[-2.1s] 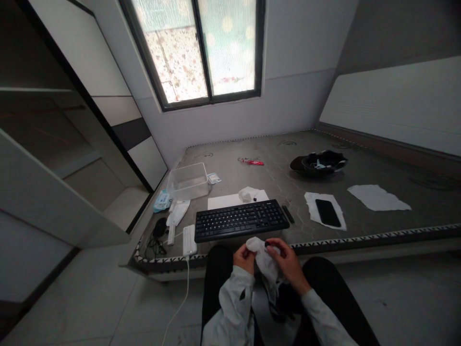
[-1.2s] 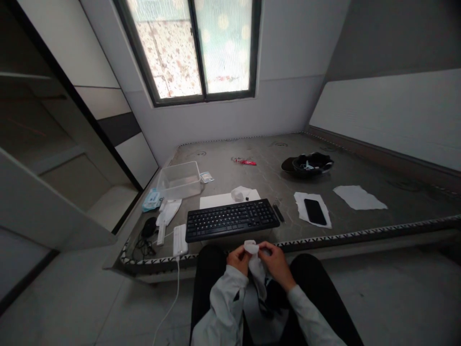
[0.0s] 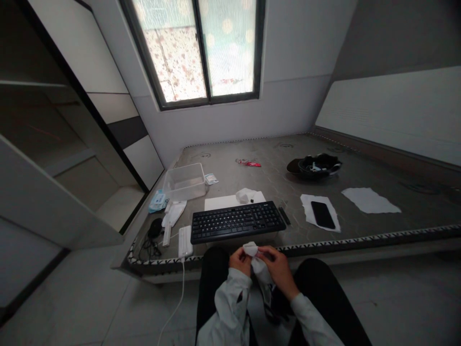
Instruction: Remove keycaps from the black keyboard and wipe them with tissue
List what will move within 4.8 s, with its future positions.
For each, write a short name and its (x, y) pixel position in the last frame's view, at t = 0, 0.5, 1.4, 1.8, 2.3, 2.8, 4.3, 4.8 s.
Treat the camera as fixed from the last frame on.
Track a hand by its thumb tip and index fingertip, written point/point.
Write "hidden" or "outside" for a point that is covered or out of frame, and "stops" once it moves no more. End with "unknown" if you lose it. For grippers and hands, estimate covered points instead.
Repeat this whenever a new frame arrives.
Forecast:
black keycap: (258, 251) (259, 250) (261, 251) (262, 252) (257, 249) (256, 250) (261, 224) (261, 226)
left hand: (257, 252)/(252, 246) (257, 254)/(253, 247) (253, 253)/(251, 249) (255, 249)/(254, 250) (255, 250)/(252, 249) (254, 248)/(252, 247) (257, 260)/(256, 255) (255, 261)/(255, 255)
right hand: (257, 252)/(256, 250) (258, 253)/(257, 248) (257, 252)/(257, 250) (256, 253)/(256, 252) (258, 252)/(257, 250) (258, 253)/(257, 249) (262, 224)/(262, 224) (260, 225)/(262, 226)

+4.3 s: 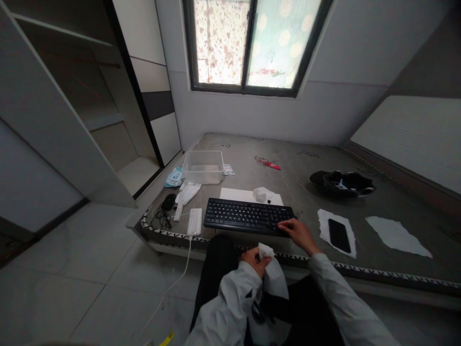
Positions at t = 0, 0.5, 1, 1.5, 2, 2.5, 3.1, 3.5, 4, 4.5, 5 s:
white tissue: (270, 263) (270, 263) (270, 263) (270, 263) (269, 263) (272, 264) (271, 266) (263, 261) (262, 258) (268, 245) (274, 248)
black keycap: (269, 201) (269, 201) (269, 201) (269, 201) (269, 201) (269, 201) (269, 201) (269, 201) (273, 199) (287, 238) (278, 248)
left hand: (269, 259)/(268, 254) (268, 259)/(267, 253) (267, 259)/(266, 254) (268, 259)/(266, 255) (267, 259)/(265, 254) (269, 260)/(268, 254) (269, 261)/(268, 255) (261, 257)/(260, 253) (260, 254)/(258, 248) (268, 246)/(268, 242) unknown
right hand: (280, 226)/(279, 226) (277, 227)/(277, 228) (278, 227)/(277, 227) (278, 226)/(277, 227) (278, 226)/(277, 228) (278, 226)/(278, 227) (285, 216)/(284, 217) (272, 200)/(273, 201) (274, 198)/(274, 200) (288, 237)/(285, 238) (279, 248)/(278, 252)

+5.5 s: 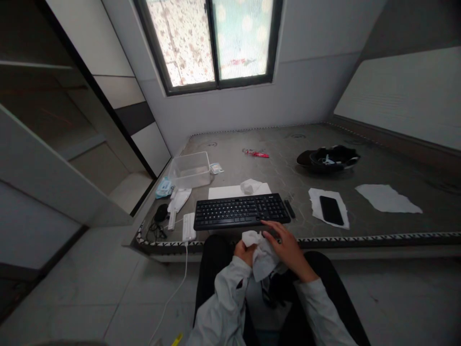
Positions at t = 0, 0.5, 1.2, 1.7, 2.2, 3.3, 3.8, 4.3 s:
right hand: (265, 233)/(260, 225) (256, 244)/(254, 245) (252, 246)/(251, 239) (255, 239)/(253, 239) (254, 246)/(255, 246) (254, 239)/(253, 241) (255, 236)/(253, 236) (259, 232)/(257, 229)

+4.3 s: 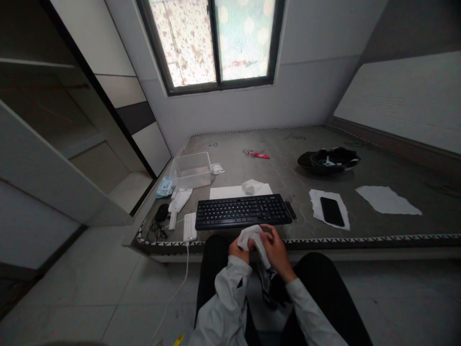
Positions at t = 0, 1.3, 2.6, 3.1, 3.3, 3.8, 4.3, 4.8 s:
white tissue: (254, 238) (252, 240) (255, 242) (253, 240) (252, 239) (254, 241) (262, 249) (263, 254)
black keycap: hidden hidden hidden (260, 235) (262, 233) (263, 233) (275, 229) (268, 221)
left hand: (255, 238)/(252, 239) (254, 237)/(250, 236) (255, 238)/(251, 235) (251, 234)/(247, 235) (249, 234)/(244, 235) (253, 235)/(247, 237) (260, 246)/(257, 242) (260, 253)/(258, 244)
right hand: (262, 232)/(260, 229) (257, 238)/(251, 234) (258, 242)/(254, 235) (259, 238)/(262, 236) (261, 237)/(265, 234) (265, 234)/(269, 231) (274, 231)/(278, 230) (267, 222)/(268, 220)

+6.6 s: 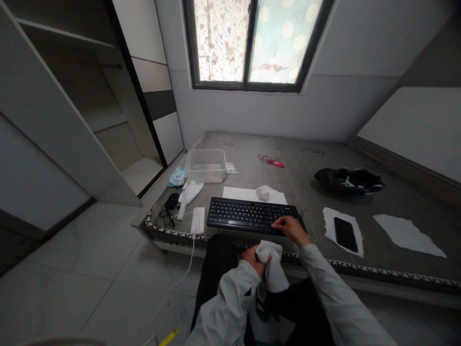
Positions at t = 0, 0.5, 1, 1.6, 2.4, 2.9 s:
right hand: (272, 226)/(273, 227) (272, 227)/(274, 228) (272, 227)/(274, 227) (272, 227)/(274, 227) (273, 226)/(274, 226) (275, 250)/(271, 241)

